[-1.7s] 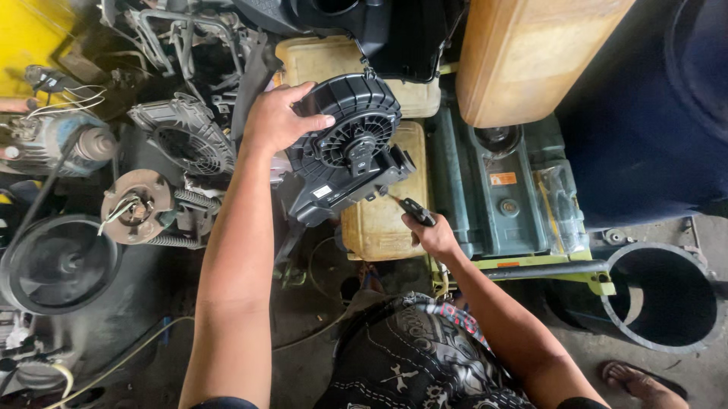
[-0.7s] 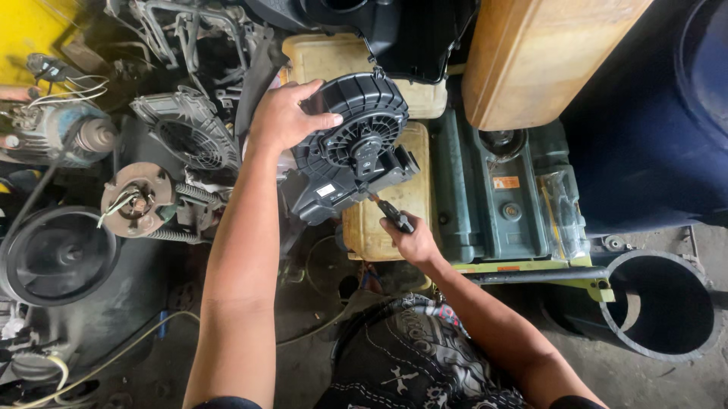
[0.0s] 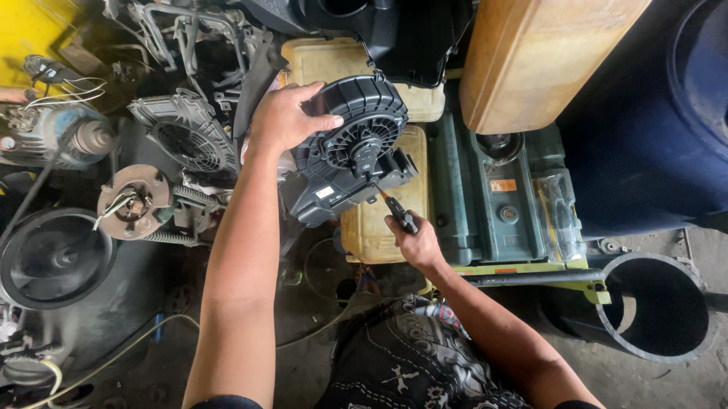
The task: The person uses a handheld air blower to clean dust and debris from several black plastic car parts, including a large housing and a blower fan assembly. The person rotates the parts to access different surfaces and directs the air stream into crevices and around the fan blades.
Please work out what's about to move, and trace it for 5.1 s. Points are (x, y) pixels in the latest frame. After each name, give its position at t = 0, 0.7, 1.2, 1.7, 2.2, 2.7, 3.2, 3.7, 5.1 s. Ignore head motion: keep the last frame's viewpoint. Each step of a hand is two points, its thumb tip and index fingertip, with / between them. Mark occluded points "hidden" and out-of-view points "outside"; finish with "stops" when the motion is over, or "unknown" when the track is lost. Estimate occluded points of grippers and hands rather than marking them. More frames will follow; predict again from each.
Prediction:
black plastic blower fan housing: (350, 151) (348, 151) (350, 151) (347, 151) (345, 152) (344, 153) (351, 144) (396, 140) (374, 208)
black air blow gun with hose: (399, 214) (428, 204) (433, 197) (430, 196) (426, 187) (400, 192) (401, 209) (426, 200) (449, 232)
left hand: (338, 125)/(318, 82) (338, 126)/(318, 82) (337, 123)/(316, 80) (336, 124)/(314, 80) (337, 126)/(314, 82) (337, 128)/(315, 83) (347, 102)/(315, 68) (413, 70)/(387, 66) (298, 189)/(316, 187)
right hand: (388, 220)/(397, 231) (415, 209)/(418, 219) (416, 204)/(418, 216) (412, 200)/(417, 213) (408, 191)/(412, 206) (382, 201)/(388, 207) (384, 217)/(390, 221) (412, 211)/(423, 219) (439, 238)/(446, 250)

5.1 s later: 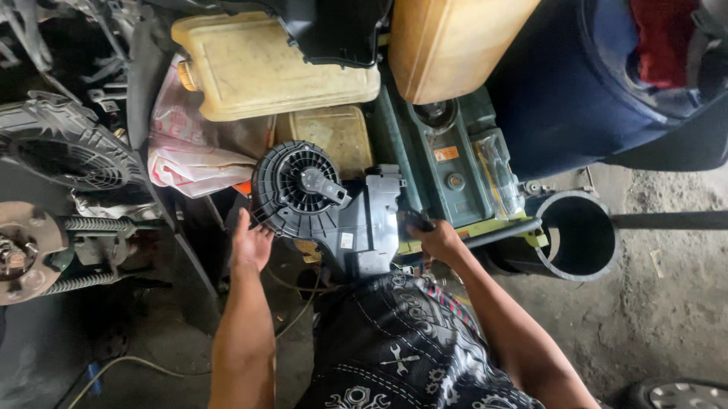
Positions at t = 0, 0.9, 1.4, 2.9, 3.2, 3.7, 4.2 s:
black plastic blower fan housing: (332, 210) (327, 198) (323, 188) (324, 189) (322, 191) (319, 195) (316, 196)
black air blow gun with hose: (416, 222) (424, 255) (430, 256) (388, 289) (396, 287) (411, 272) (416, 287)
left hand: (241, 210)/(261, 202) (327, 234)/(317, 234) (316, 224)/(317, 225) (305, 231)/(309, 235) (304, 232)/(306, 237) (304, 237)/(305, 239) (300, 241)/(302, 241)
right hand: (409, 230)/(417, 240) (410, 267)/(409, 267) (421, 270)/(422, 273) (387, 303)/(401, 296) (390, 300)/(404, 292) (400, 283)/(412, 281) (415, 297)/(419, 294)

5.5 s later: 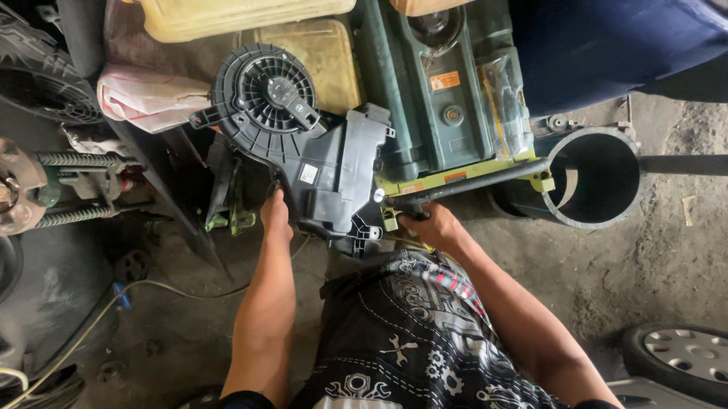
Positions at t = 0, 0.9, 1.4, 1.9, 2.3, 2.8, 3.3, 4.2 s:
black plastic blower fan housing: (303, 143) (304, 141) (306, 146) (297, 142) (290, 143) (280, 138) (274, 135) (307, 150)
black air blow gun with hose: (409, 209) (425, 146) (399, 150) (364, 116) (389, 135) (396, 171) (383, 235) (440, 179)
left hand: (278, 185)/(283, 186) (285, 190)/(287, 199) (294, 196)/(289, 198) (276, 200)/(272, 199) (341, 222)/(316, 210) (350, 215)/(298, 224) (350, 237)/(317, 224) (345, 259)/(319, 264)
right hand: (403, 220)/(410, 221) (415, 153)/(423, 163) (393, 159)/(407, 174) (354, 128)/(367, 142) (379, 148)/(396, 161) (389, 184)/(406, 196) (380, 248)/(386, 242) (428, 192)/(427, 196)

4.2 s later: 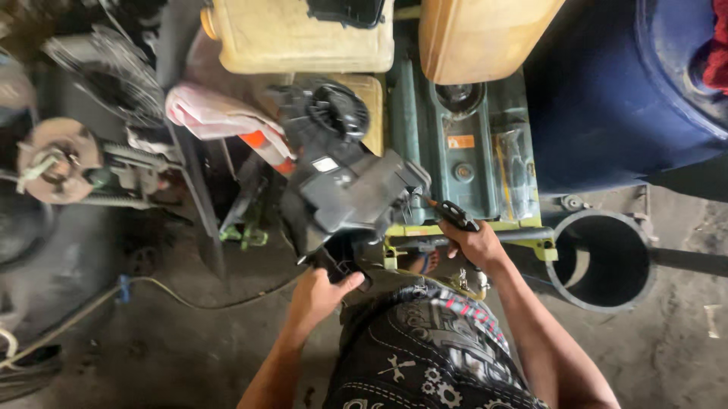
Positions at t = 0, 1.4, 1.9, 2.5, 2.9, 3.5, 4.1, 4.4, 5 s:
black plastic blower fan housing: (341, 176) (510, 172) (494, 180) (463, 196) (458, 199) (467, 196) (504, 177) (512, 177) (519, 179)
black air blow gun with hose: (456, 216) (543, 268) (560, 269) (512, 243) (512, 250) (523, 291) (544, 293) (552, 298) (549, 310)
left hand: (361, 277)/(335, 281) (493, 170)/(475, 137) (459, 187)/(454, 145) (424, 225)/(418, 170) (415, 234)/(408, 178) (433, 226)/(424, 168) (489, 176)/(486, 140) (501, 183)/(492, 148) (518, 173)/(491, 148)
right hand: (444, 226)/(443, 231) (522, 274)/(518, 284) (537, 271)/(532, 292) (494, 252)/(488, 259) (492, 263)/(490, 268) (508, 302)/(501, 305) (520, 297)/(515, 283) (533, 302)/(527, 278) (533, 311)/(523, 296)

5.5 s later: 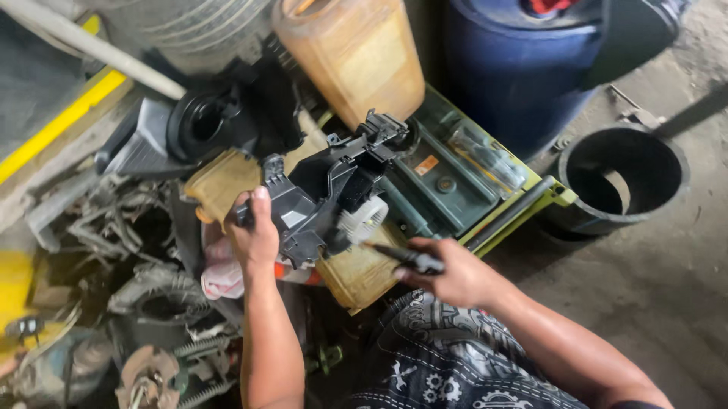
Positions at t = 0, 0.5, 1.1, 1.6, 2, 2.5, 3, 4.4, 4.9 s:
black plastic blower fan housing: (324, 195) (300, 220) (319, 252) (327, 249) (326, 247) (324, 246) (325, 248) (320, 247) (314, 248)
black air blow gun with hose: (413, 260) (369, 222) (350, 241) (354, 198) (361, 216) (361, 219) (357, 238) (389, 245) (367, 260)
left hand: (258, 190)/(264, 198) (231, 229)/(241, 235) (240, 261)/(241, 274) (252, 248)/(260, 254) (252, 244)/(263, 249) (253, 243)/(266, 251) (253, 243)/(267, 253) (245, 237)/(256, 242) (238, 237)/(250, 239)
right hand: (397, 277)/(404, 267) (360, 238)/(375, 243) (344, 253)/(353, 251) (348, 208)/(359, 214) (355, 229)/(362, 234) (355, 229)/(364, 232) (355, 248)/(367, 253) (387, 257)/(400, 264) (365, 276)/(375, 279)

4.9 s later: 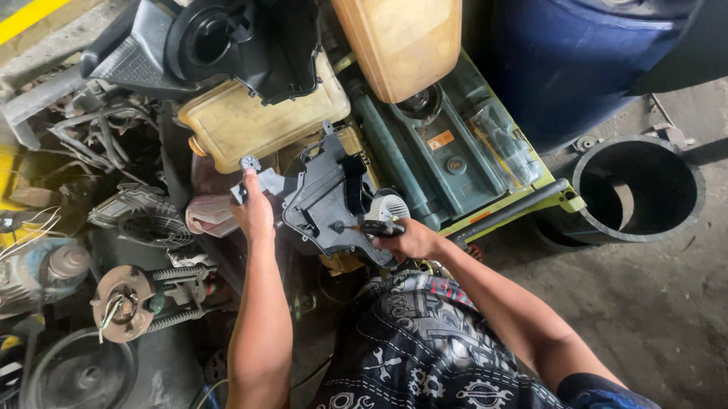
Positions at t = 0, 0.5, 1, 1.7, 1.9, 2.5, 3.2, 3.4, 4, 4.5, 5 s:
black air blow gun with hose: (380, 228) (371, 215) (386, 200) (345, 217) (338, 213) (332, 212) (331, 202) (335, 200) (335, 207) (356, 220) (384, 231)
left hand: (248, 171)/(260, 176) (245, 172)/(258, 177) (242, 172)/(252, 176) (227, 175)/(241, 182) (233, 175)/(245, 191) (235, 173)/(247, 184) (232, 174)/(243, 188) (230, 174)/(242, 189) (230, 175)/(242, 188) (230, 175)/(242, 188) (243, 170)/(257, 184)
right hand: (375, 245)/(384, 249) (363, 229)/(373, 231) (375, 212)/(387, 217) (334, 229)/(353, 240) (326, 224)/(345, 233) (322, 221)/(344, 232) (321, 211)/(334, 223) (325, 211)/(337, 217) (328, 218)/(341, 227) (349, 232)/(368, 240) (378, 244)/(385, 239)

